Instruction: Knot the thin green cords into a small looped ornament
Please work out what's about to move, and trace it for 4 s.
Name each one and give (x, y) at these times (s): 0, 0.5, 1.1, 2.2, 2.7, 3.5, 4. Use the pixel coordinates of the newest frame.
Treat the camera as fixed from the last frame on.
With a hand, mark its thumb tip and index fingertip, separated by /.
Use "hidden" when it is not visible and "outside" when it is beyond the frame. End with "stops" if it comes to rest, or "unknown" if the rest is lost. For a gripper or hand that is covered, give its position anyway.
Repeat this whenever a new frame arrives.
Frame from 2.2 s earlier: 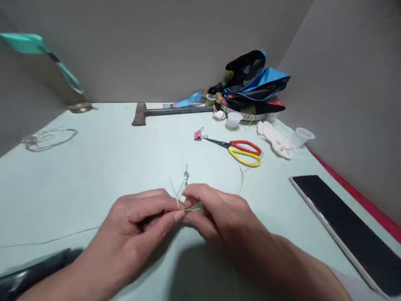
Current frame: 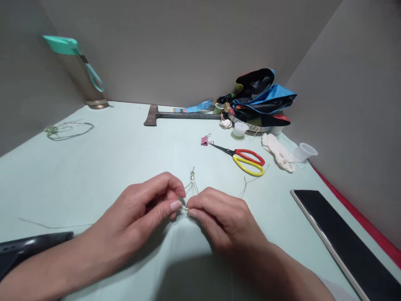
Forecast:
thin green cord bundle with bead: (187, 204) (186, 203) (186, 212) (183, 215) (185, 215) (185, 217) (188, 225)
left hand: (183, 195)/(181, 209) (181, 204)/(184, 210) (185, 213)/(178, 230) unknown
right hand: (190, 209)/(182, 222) (194, 203)/(192, 221) (187, 212)/(183, 225) (188, 222)/(192, 241) (186, 223)/(190, 235) (188, 224)/(194, 243) (187, 225)/(194, 242)

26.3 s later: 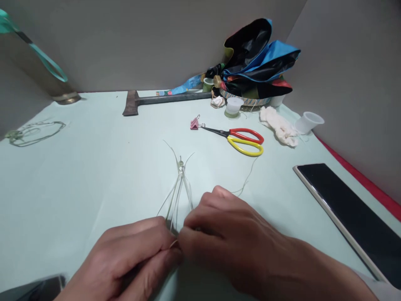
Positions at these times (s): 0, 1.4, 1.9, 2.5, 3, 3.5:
thin green cord bundle with bead: (177, 211) (183, 217) (179, 222) (181, 220) (181, 219) (182, 213)
right hand: (193, 244)/(186, 270) (201, 240)/(193, 260) (198, 246)/(212, 281) (204, 236)/(199, 243) (217, 209)/(236, 227) (194, 120)/(182, 132)

